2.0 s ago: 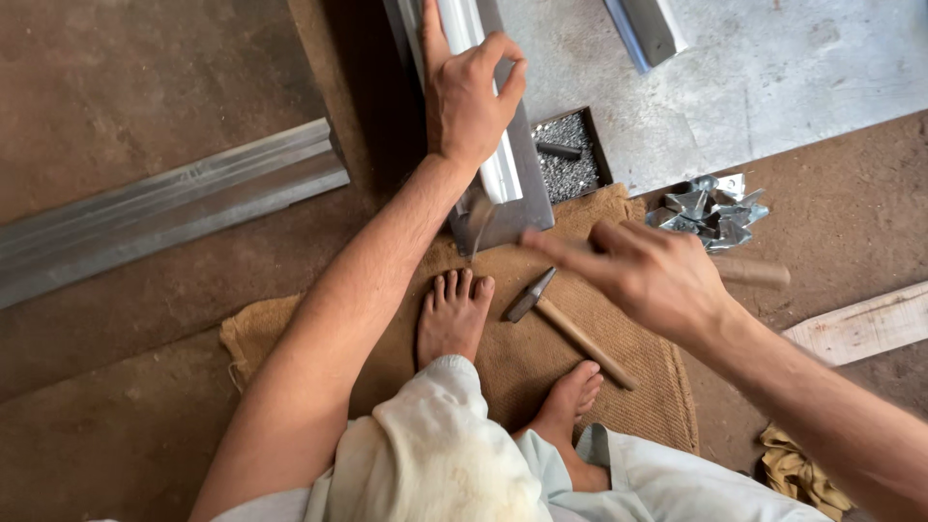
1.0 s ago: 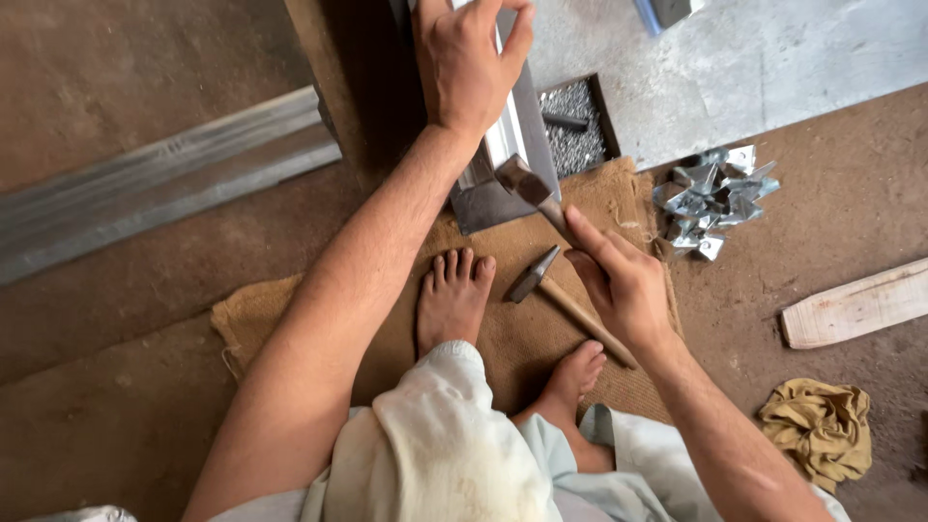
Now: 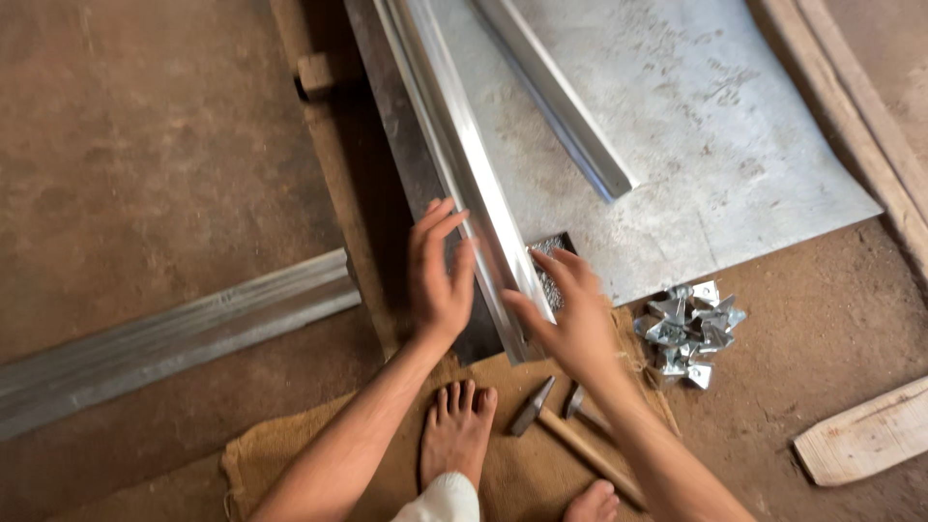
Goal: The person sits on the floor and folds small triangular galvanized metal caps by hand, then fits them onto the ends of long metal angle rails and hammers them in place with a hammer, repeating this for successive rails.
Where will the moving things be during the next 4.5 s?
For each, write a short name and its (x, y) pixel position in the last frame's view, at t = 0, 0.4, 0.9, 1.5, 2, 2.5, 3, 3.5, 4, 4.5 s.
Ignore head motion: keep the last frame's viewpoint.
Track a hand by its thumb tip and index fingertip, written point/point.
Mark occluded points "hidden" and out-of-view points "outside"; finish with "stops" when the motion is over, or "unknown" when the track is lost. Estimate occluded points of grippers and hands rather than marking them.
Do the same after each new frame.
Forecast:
galvanized metal angle rail: (464, 152) (524, 127) (602, 183) (692, 162) (668, 167) stops
galvanized metal angle rail: (174, 345) (174, 345) (174, 345) (174, 345) (276, 307) (328, 323) (308, 337) (308, 337) (308, 336) (340, 327)
small triangular metal cap: hidden hidden hidden hidden hidden (693, 348) (555, 443) (532, 426) (575, 333) (559, 321)
left hand: (471, 243)/(462, 220) (304, 271)/(297, 264) (294, 317)/(283, 283) (296, 314)/(283, 282) (293, 307)/(282, 287) (381, 339)/(370, 298) (555, 466)/(578, 399) (528, 445)/(534, 406) (497, 347)/(493, 276) (535, 339)/(541, 281)
right hand: (520, 308)/(540, 267) (561, 215)/(572, 176) (638, 261)/(655, 222) (700, 248)/(732, 215) (672, 302)/(682, 289) (676, 354)/(683, 345) (586, 411)/(551, 411) (545, 434)/(528, 407) (594, 338)/(586, 321) (578, 319)/(574, 317)

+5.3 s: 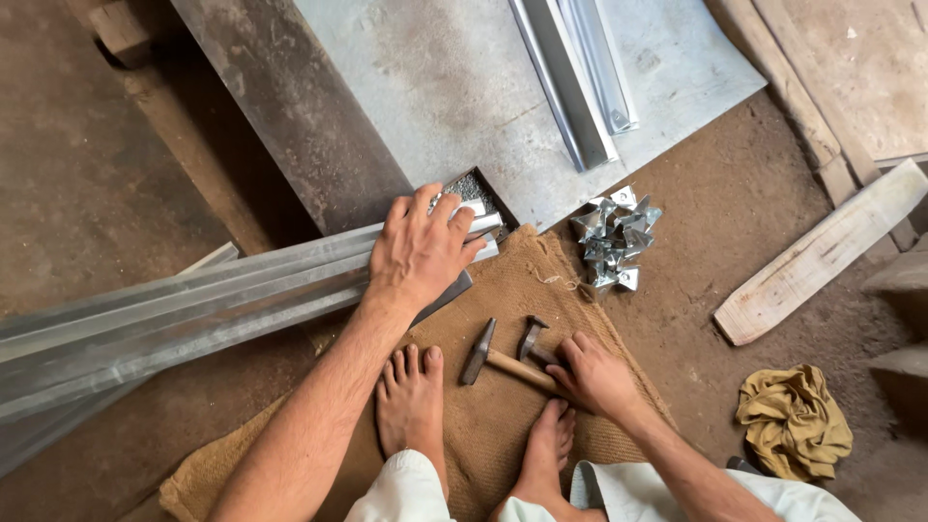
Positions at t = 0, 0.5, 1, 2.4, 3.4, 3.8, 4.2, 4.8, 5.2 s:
hammer with thin dark handle: (573, 373) (556, 320) (554, 311) hidden (537, 358) stops
hammer with thick light wooden handle: (525, 373) (525, 373) (525, 373) (525, 373) (525, 373) (525, 373) (525, 373) (530, 381) (496, 374)
galvanized metal angle rail: (232, 304) (215, 307) (208, 313) (247, 159) (329, 213) (329, 234) (308, 253) (331, 243) (330, 272)
small triangular metal cap: (490, 228) (488, 228) (485, 225) hidden (424, 331) (410, 341) (371, 352) (404, 322) (398, 326)
left hand: (481, 244)/(463, 210) (476, 241)/(460, 211) (473, 242)/(455, 216) (480, 273)/(476, 224) (446, 346)/(399, 275) (438, 359)/(389, 282) (401, 365)/(353, 289) (431, 331)/(381, 265) (430, 334)/(382, 262)
right hand: (553, 367)/(567, 354) (575, 248)/(554, 250) (559, 241)/(536, 236) (482, 235)/(471, 221) (473, 225)/(465, 222) (497, 278)/(502, 272) (410, 328)/(406, 307) (555, 407)/(562, 399) (518, 400)/(528, 402)

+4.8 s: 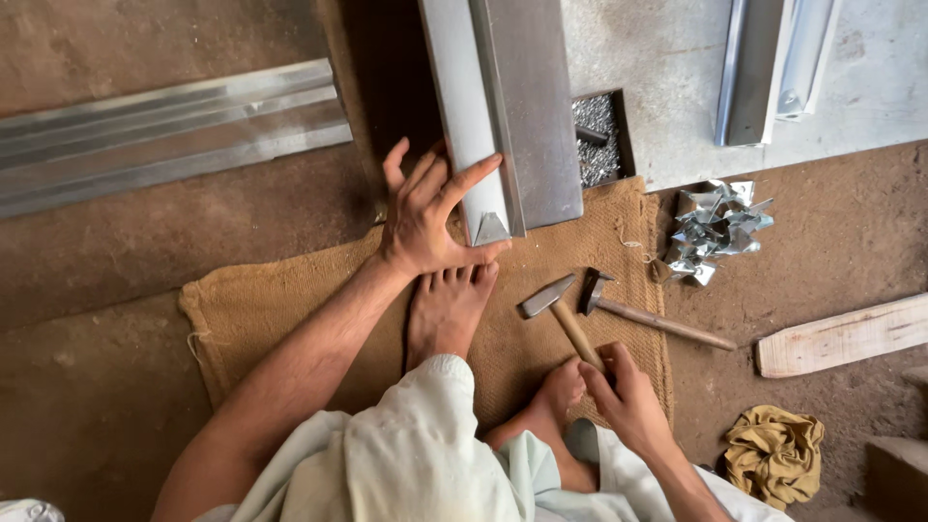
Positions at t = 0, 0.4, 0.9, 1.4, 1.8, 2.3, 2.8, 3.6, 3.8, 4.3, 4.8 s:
hammer with thick light wooden handle: (576, 336) (587, 322) (547, 272) (586, 298) (616, 310) (611, 257) (700, 368) (617, 338) stops
galvanized metal angle rail: (470, 104) (468, 135) (462, 108) (470, 117) (476, 121) (466, 96) (474, 120) (495, 23) (495, 37) stops
left hand: (512, 248)/(494, 156) (516, 252)/(501, 153) (515, 257)/(506, 152) (525, 252)/(518, 143) (530, 244)/(515, 139) (526, 250)/(513, 137) (519, 257)/(504, 154) (532, 198)/(542, 110) (531, 194)/(537, 111) (536, 188)/(534, 115) (532, 160)/(549, 100)
right hand: (585, 368)/(591, 364) (585, 354)/(588, 359) (561, 327)/(572, 346) (584, 326)/(589, 341) (621, 338)/(641, 330) (589, 283)/(574, 314) (588, 339)/(589, 347) (557, 152)/(562, 150) (595, 157)/(597, 152) (556, 222)/(558, 205) (518, 158)/(546, 113)

